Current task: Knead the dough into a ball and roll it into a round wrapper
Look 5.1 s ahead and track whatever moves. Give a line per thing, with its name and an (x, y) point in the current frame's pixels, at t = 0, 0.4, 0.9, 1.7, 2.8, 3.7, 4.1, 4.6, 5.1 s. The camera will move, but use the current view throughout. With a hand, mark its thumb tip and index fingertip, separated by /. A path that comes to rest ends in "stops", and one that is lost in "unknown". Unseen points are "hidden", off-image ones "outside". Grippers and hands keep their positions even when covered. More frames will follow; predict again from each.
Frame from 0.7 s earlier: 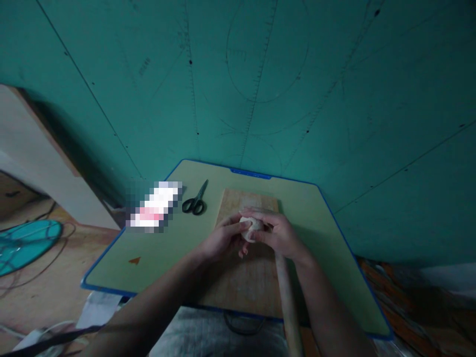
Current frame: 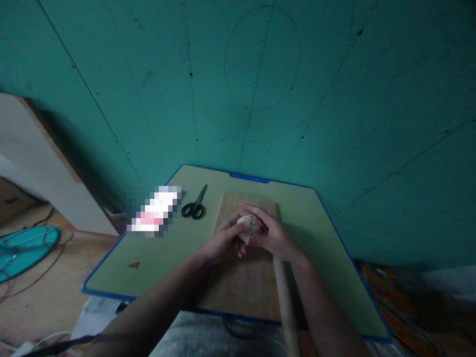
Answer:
pale dough ball: (249, 229) (247, 230) (248, 232) (256, 224) (270, 233) (261, 234) (265, 231) (248, 222) (233, 225)
left hand: (251, 222)/(253, 222) (247, 216)/(249, 234) (248, 218)/(248, 234) (250, 224)/(257, 227) (256, 236)/(253, 222) (252, 240)/(264, 214) (261, 245)/(255, 206) (256, 229)/(251, 216) (240, 214)/(236, 219)
right hand: (244, 242)/(239, 207) (234, 246)/(236, 214) (231, 245)/(233, 216) (245, 230)/(244, 211) (270, 204)/(266, 221) (255, 207)/(249, 223) (261, 205)/(260, 226) (271, 199)/(253, 199) (284, 195)/(278, 193)

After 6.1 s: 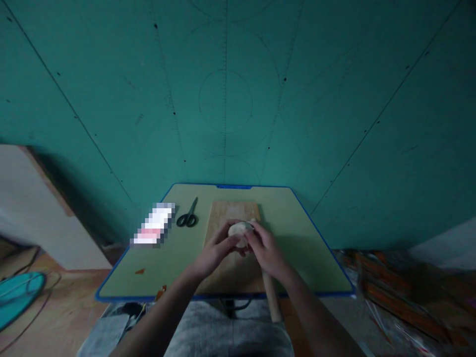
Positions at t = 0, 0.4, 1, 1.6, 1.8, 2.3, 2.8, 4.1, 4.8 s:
wooden rolling pin: (266, 278) (266, 278) (272, 250) (271, 233) (252, 229) (238, 237) (235, 232) (236, 239) (236, 228)
left hand: (242, 234)/(245, 228) (240, 243)/(239, 222) (235, 240)/(236, 230) (221, 223)/(225, 213) (218, 221)/(228, 206) (220, 227)/(211, 239) (215, 228)/(209, 238) (216, 236)/(209, 245) (219, 216)/(211, 227)
right hand: (243, 229)/(238, 227) (249, 230)/(245, 227) (276, 260)/(273, 255) (277, 240)/(274, 239) (259, 237)/(261, 236) (256, 224)/(258, 233) (250, 221)/(252, 230) (254, 229)/(255, 237) (254, 225)/(255, 227)

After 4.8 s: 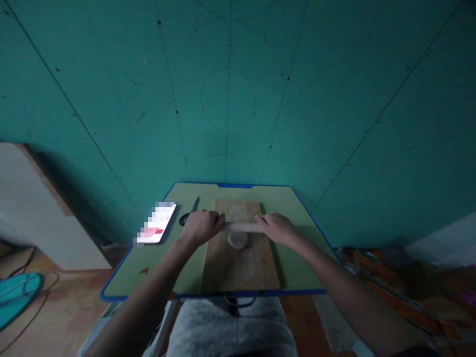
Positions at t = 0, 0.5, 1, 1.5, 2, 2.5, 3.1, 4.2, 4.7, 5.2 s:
wooden rolling pin: (239, 227) (238, 228) (239, 228) (240, 239) (242, 226) (239, 236) (239, 247) (237, 247) (238, 244) (238, 229)
left hand: (222, 215)/(214, 227) (219, 218)/(214, 229) (218, 222)/(215, 225) (224, 274)/(211, 283) (225, 242)/(220, 246) (220, 227)/(216, 222) (219, 238)/(209, 252) (216, 239)/(207, 255) (219, 235)/(210, 250) (218, 220)/(211, 232)
right hand: (257, 224)/(258, 226) (255, 219)/(258, 227) (257, 217)/(258, 225) (259, 214)/(262, 223) (260, 212)/(263, 222) (254, 223)/(258, 233) (255, 234)/(259, 244) (254, 234)/(258, 244) (256, 230)/(258, 239) (256, 217)/(257, 226)

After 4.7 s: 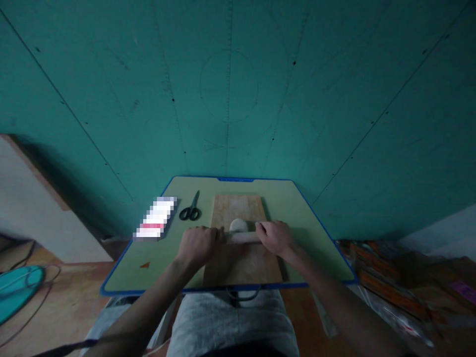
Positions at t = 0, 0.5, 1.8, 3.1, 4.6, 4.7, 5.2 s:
wooden rolling pin: (239, 237) (239, 222) (236, 217) (238, 221) (237, 226) stops
left hand: (221, 228)/(212, 242) (219, 213)/(212, 225) (218, 210)/(209, 221) (218, 216)/(215, 218) (217, 220)/(212, 230) (218, 220)/(212, 230) (217, 224)/(212, 231)
right hand: (257, 223)/(259, 232) (257, 210)/(258, 218) (255, 208)/(257, 215) (260, 218)/(257, 218) (257, 216)/(259, 223) (256, 215)/(258, 221) (260, 224)/(262, 232)

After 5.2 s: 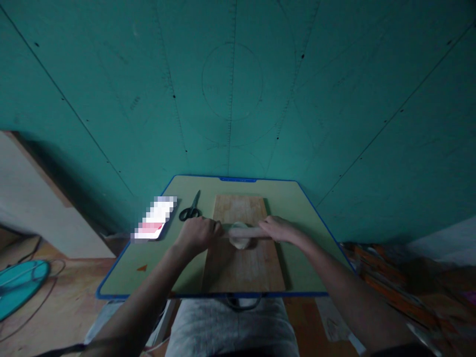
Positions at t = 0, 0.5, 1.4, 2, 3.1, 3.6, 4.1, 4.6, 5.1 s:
wooden rolling pin: (239, 232) (240, 234) (240, 247) (239, 242) (239, 232) (239, 227) (239, 224) (238, 221) (238, 216)
left hand: (218, 227)/(213, 233) (216, 224)/(208, 238) (218, 238)/(209, 255) (217, 232)/(212, 242) (217, 216)/(214, 226) (226, 223)/(219, 227) (224, 216)/(219, 221) (227, 213)/(224, 216) (227, 204)/(223, 209)
right hand: (262, 227)/(264, 236) (266, 223)/(265, 230) (266, 233)/(268, 241) (262, 226)/(264, 237) (264, 217)/(262, 226) (258, 215)/(260, 223) (254, 208)/(255, 215) (248, 210)/(249, 213) unknown

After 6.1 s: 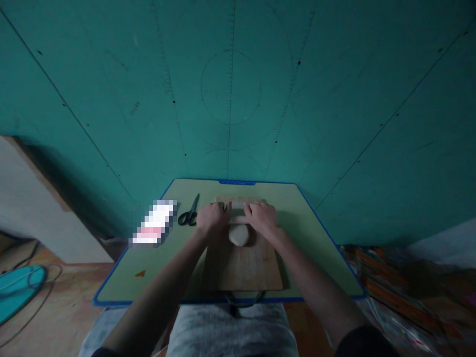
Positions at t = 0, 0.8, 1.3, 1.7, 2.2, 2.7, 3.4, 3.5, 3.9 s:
left hand: (229, 202)/(222, 212) (230, 203)/(222, 214) (228, 212)/(224, 218) (226, 223)/(226, 219) (223, 223)/(225, 221) (227, 216)/(224, 220) (226, 220)/(224, 224) (226, 221)/(225, 222) (224, 224)/(225, 224)
right hand: (245, 203)/(249, 212) (247, 205)/(250, 213) (249, 212)/(250, 218) (251, 224)/(248, 215) (248, 212)/(250, 218) (251, 216)/(251, 218) (251, 222)/(249, 222) (253, 222)/(252, 225) (250, 219)/(253, 224)

